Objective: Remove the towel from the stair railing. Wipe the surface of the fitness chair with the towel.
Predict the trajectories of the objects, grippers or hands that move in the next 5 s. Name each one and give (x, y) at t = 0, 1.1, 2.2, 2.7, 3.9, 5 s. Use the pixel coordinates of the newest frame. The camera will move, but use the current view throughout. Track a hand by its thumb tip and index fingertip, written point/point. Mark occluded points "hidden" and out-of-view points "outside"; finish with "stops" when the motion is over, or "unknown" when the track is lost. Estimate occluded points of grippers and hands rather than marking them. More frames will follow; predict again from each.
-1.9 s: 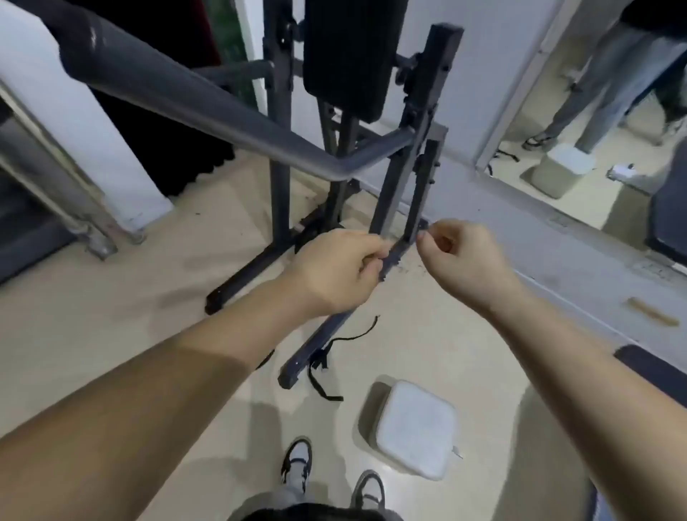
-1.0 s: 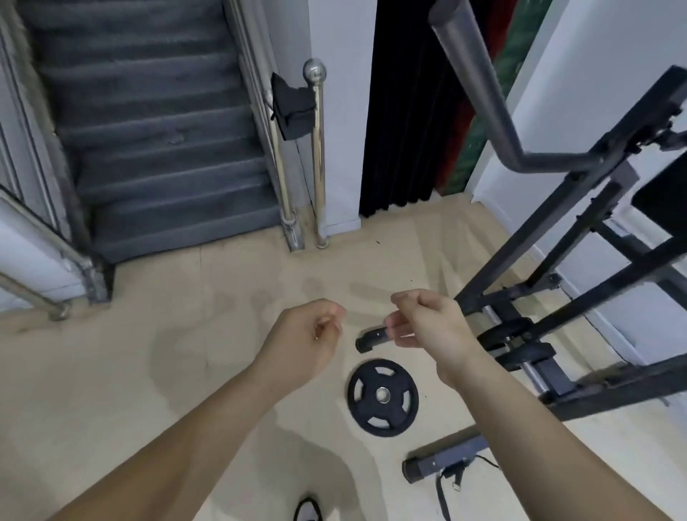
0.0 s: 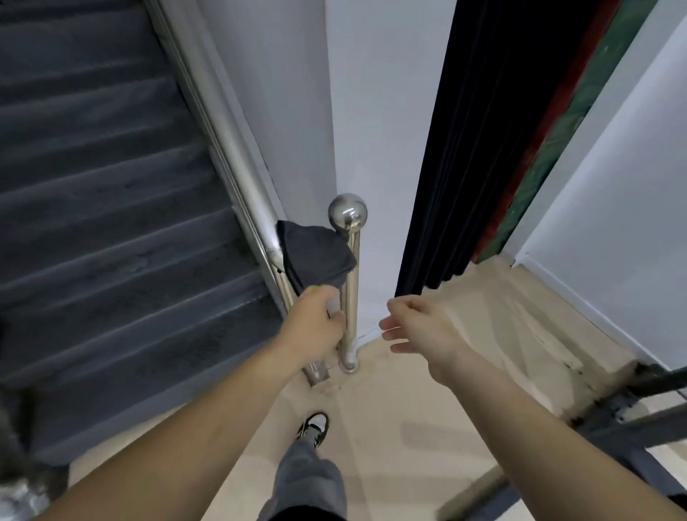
gray towel with green lining: (315, 256) (372, 281) hidden hidden hidden hidden
left hand: (339, 315)/(345, 306) (368, 256)/(383, 249) unknown
right hand: (393, 305)/(386, 311) (415, 241)/(399, 249) unknown

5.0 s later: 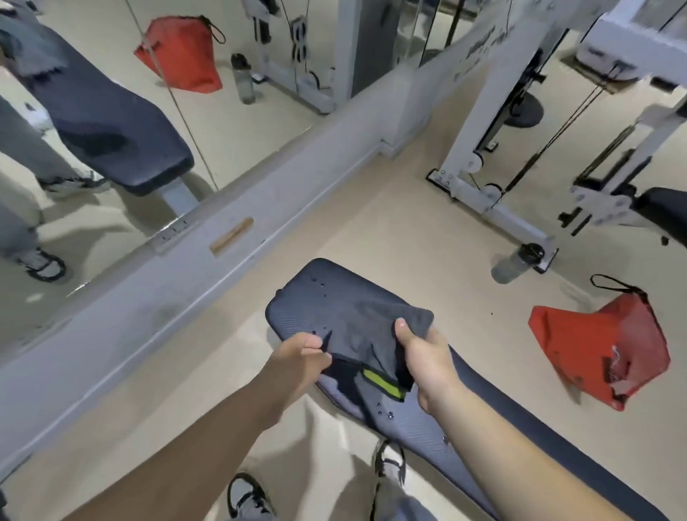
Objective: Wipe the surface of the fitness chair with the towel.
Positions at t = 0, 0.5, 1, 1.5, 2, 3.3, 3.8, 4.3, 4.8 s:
gray towel with green lining: (374, 344) (342, 306) (314, 283) (318, 349) (308, 284) (332, 350) (373, 334) (375, 340) (371, 329)
left hand: (327, 358)/(326, 346) (292, 332)/(292, 328) (278, 334)/(286, 322) (286, 362)/(289, 338) (279, 360)/(287, 340) (342, 374)/(335, 347) (385, 355)/(390, 333) (376, 359)/(383, 336) (377, 347)/(378, 325)
right hand: (397, 321)/(391, 322) (331, 331)/(335, 309) (308, 302)/(304, 283) (315, 377)/(310, 350) (289, 297)/(296, 276) (392, 357)/(392, 358) (408, 349)/(405, 331) (423, 348)/(423, 342) (440, 351)/(431, 350)

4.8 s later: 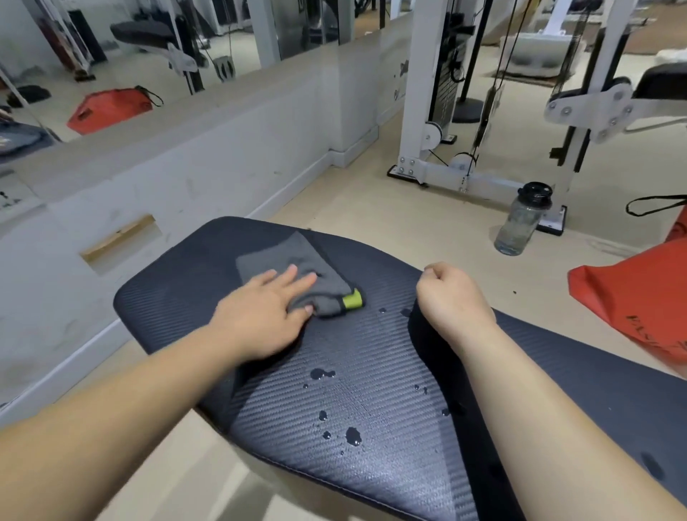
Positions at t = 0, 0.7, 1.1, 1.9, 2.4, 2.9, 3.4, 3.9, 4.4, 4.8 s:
gray towel with green lining: (297, 276) (369, 283) (293, 280) (312, 315) (251, 377) (304, 437) (301, 386) (362, 410) (416, 413) (461, 447)
left hand: (311, 304)/(313, 272) (399, 326)/(400, 287) (311, 309)/(310, 277) (227, 393)/(227, 344) (196, 395)/(207, 390) (308, 505)/(352, 406) (351, 415)/(339, 344) (416, 460)/(382, 376) (471, 456)/(461, 379) (523, 472)/(503, 405)
right hand: (431, 276)/(416, 286) (448, 246)/(425, 274) (378, 275)/(365, 281) (295, 371)/(301, 311) (260, 432)/(254, 369) outside/(331, 438) (497, 364)/(489, 366) (552, 373)/(525, 368) (583, 381)/(549, 367) (582, 383)/(544, 363)

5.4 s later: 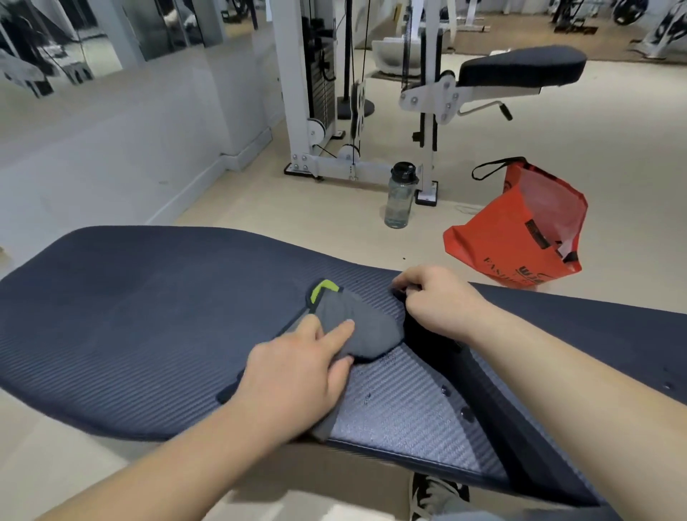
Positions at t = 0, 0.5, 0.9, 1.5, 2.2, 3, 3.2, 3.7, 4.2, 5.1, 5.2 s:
gray towel with green lining: (327, 346) (358, 279) (342, 332) (215, 347) (249, 389) (331, 386) (336, 370) (393, 292) (407, 306) (430, 332) (475, 363)
left hand: (350, 358)/(348, 324) (364, 283)/(361, 261) (342, 342)/(351, 310) (239, 348)/(231, 323) (240, 353)/(252, 345) (361, 422)/(339, 362) (360, 378)/(351, 340) (406, 295)/(396, 268) (424, 313)/(408, 282) (460, 338)/(428, 301) (505, 372)/(479, 324)
right hand: (415, 294)/(389, 287) (445, 280)/(427, 268) (414, 284)/(398, 278) (327, 315)/(320, 302) (258, 381)/(257, 342) (364, 346)/(354, 349) (490, 313)/(466, 305) (532, 333)/(490, 318) (528, 331)/(495, 310) (582, 336)/(546, 329) (580, 336)/(544, 331)

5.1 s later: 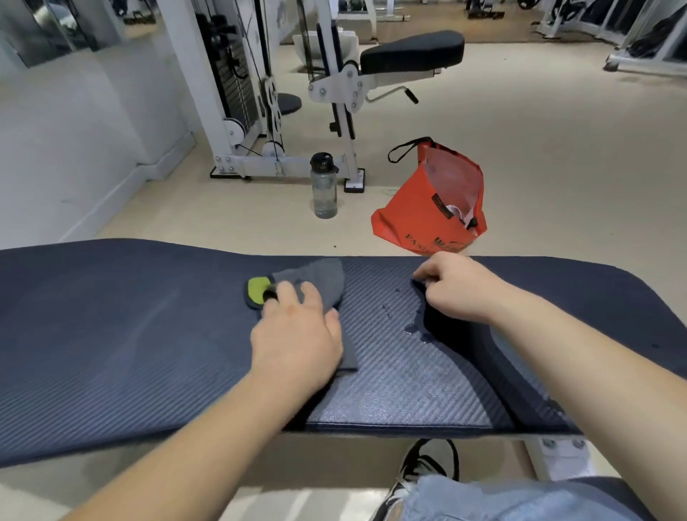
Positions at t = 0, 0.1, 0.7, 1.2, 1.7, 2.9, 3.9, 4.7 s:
gray towel with green lining: (307, 306) (343, 327) (372, 279) (366, 312) (398, 300) (482, 327) (524, 360) (666, 356)
left hand: (332, 307)/(307, 279) (367, 330)/(349, 292) (387, 284)/(372, 259) (394, 320)/(369, 290) (317, 325)/(333, 315) (416, 323)/(428, 316) (464, 334)/(477, 322) (518, 364)/(533, 348)
right hand: (435, 287)/(414, 287) (434, 288)/(413, 289) (458, 273)/(432, 256) (440, 287)/(422, 278) (379, 316)/(383, 275) (458, 355)/(456, 310) (510, 400)/(496, 342) (637, 356)/(649, 332)

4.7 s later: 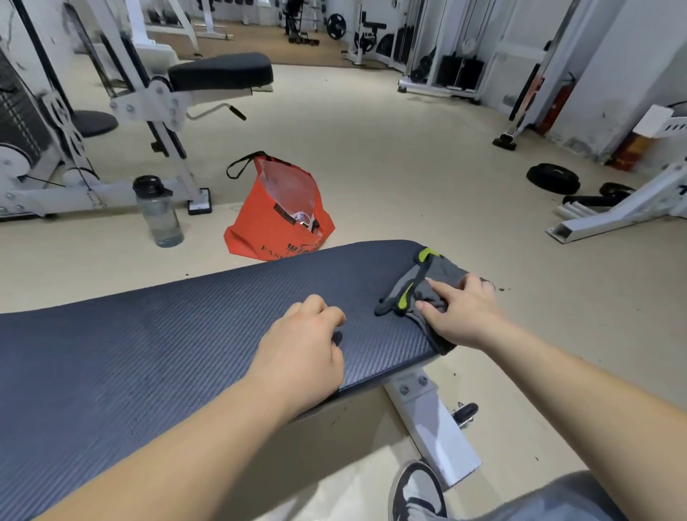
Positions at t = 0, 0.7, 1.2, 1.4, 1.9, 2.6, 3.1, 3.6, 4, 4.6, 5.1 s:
gray towel with green lining: (435, 295) (297, 301) (334, 295) (324, 329) (332, 319) (344, 314) (358, 281) (427, 271) (445, 293) (368, 272) (314, 274)
left hand: (332, 335)/(344, 318) (237, 320)/(251, 304) (289, 343)/(286, 316) (317, 391)/(328, 316) (320, 326)/(309, 340) (321, 275)/(308, 263) (386, 306)/(382, 277) (449, 299)/(443, 272) (468, 324)/(465, 293) (379, 300)/(377, 273) (321, 304)/(323, 279)
right hand: (418, 301)/(426, 282) (278, 329)/(270, 292) (307, 333)/(308, 290) (329, 360)/(311, 329) (352, 393)/(341, 336) (364, 248)/(360, 265) (433, 263)/(440, 262) (492, 262)/(465, 283) (475, 262)/(471, 278) (430, 256)/(429, 253) (383, 263)/(378, 266)

